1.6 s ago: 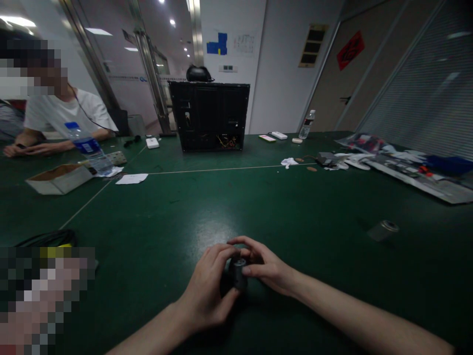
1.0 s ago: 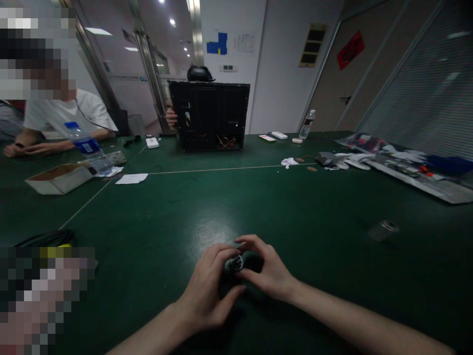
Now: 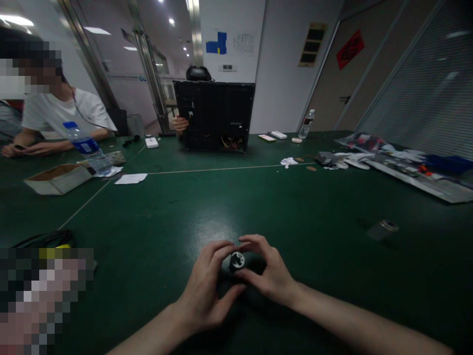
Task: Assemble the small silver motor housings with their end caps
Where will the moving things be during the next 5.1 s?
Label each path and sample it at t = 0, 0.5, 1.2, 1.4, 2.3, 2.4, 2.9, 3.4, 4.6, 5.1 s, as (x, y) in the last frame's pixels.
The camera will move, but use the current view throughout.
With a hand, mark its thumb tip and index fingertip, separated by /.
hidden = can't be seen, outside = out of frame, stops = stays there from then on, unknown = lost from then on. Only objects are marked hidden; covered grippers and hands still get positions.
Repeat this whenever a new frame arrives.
small silver cylindrical motor: (234, 263) (238, 263) (236, 271) (233, 266) (234, 261) (232, 261) (232, 259) (232, 258) (340, 201) (336, 200)
left hand: (235, 284)/(238, 251) (240, 291)/(238, 248) (239, 293)/(240, 252) (238, 291)/(243, 257) (228, 274)/(235, 252) (229, 273)/(235, 255) (229, 266)/(233, 254) (232, 269)/(231, 247) (236, 273)/(231, 244) (236, 274)/(232, 246)
right hand: (239, 273)/(239, 242) (242, 256)/(237, 240) (241, 266)/(235, 240) (235, 278)/(235, 239) (238, 270)/(234, 251) (237, 267)/(234, 257) (244, 251)/(239, 250) (246, 260)/(236, 247) (332, 199)/(339, 196) (325, 198)/(333, 190)

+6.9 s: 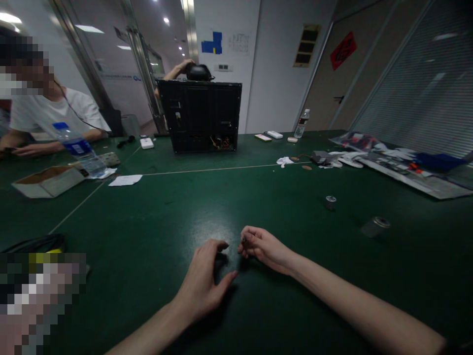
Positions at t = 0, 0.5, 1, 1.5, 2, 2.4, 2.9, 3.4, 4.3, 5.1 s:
tiny metal cap: (243, 239) (241, 241) (240, 242) (251, 224) hidden hidden hidden hidden hidden hidden
right hand: (244, 233)/(244, 241) (242, 244)/(242, 240) (242, 243)/(240, 242) (253, 224)/(255, 222) (345, 187)/(344, 183) (332, 194)/(330, 190) (334, 195)/(330, 192) (333, 197)/(330, 194) (335, 201)/(346, 193) (367, 202)/(370, 200)

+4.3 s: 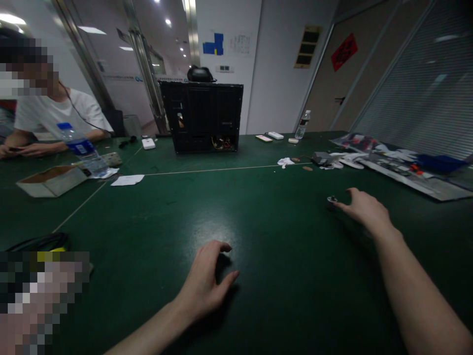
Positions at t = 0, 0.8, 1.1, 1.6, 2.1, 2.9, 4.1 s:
larger silver motor housing: hidden hidden (316, 190) (286, 220) (249, 258) (245, 258) (238, 263)
right hand: (336, 202)/(347, 194) (368, 203)/(371, 201) (314, 197)/(309, 188) (259, 275)/(244, 272) (254, 269)/(237, 247) (242, 274)/(237, 245) (237, 284)/(231, 253)

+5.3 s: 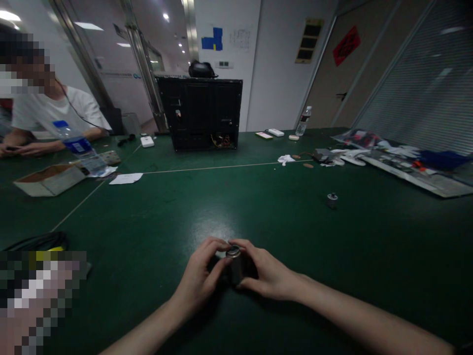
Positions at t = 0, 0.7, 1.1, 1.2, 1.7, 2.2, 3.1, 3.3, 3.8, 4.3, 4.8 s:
left hand: (226, 257)/(232, 256) (226, 257)/(231, 252) (227, 258)/(230, 251) (228, 261)/(231, 250) (238, 280)/(237, 245) (236, 278)/(234, 246) (233, 280)/(232, 247) (232, 281)/(232, 247) (234, 281)/(232, 248) (236, 285)/(232, 250) (238, 287)/(235, 249)

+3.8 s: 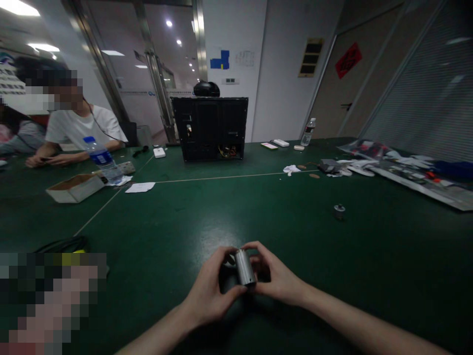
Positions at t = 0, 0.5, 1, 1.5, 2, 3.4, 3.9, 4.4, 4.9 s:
left hand: (242, 287)/(241, 255) (245, 292)/(241, 258) (247, 294)/(244, 257) (245, 291)/(243, 258) (246, 298)/(245, 259) (246, 294)/(245, 261) (246, 293)/(246, 262) (243, 286)/(243, 251) (240, 292)/(249, 256)

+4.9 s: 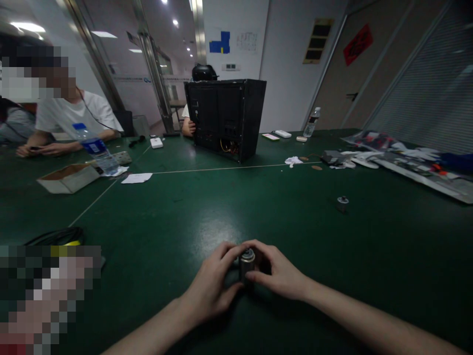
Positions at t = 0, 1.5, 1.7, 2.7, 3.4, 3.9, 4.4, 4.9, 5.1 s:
larger silver motor housing: (248, 265) (243, 262) (243, 262) (240, 263) (243, 263) (241, 264) (244, 258) (240, 262) (239, 260)
left hand: (240, 284)/(251, 248) (236, 260)/(239, 236) (238, 262)/(241, 237) (241, 269)/(238, 241) (244, 276)/(242, 249) (243, 273)/(240, 249) (245, 279)/(244, 243) (238, 263)/(239, 243) (236, 265)/(238, 246)
right hand: (246, 278)/(239, 254) (245, 282)/(239, 245) (244, 283)/(240, 246) (248, 282)/(238, 246) (246, 286)/(241, 248) (249, 282)/(239, 247) (249, 281)/(241, 243) (252, 275)/(238, 249) (251, 281)/(240, 254)

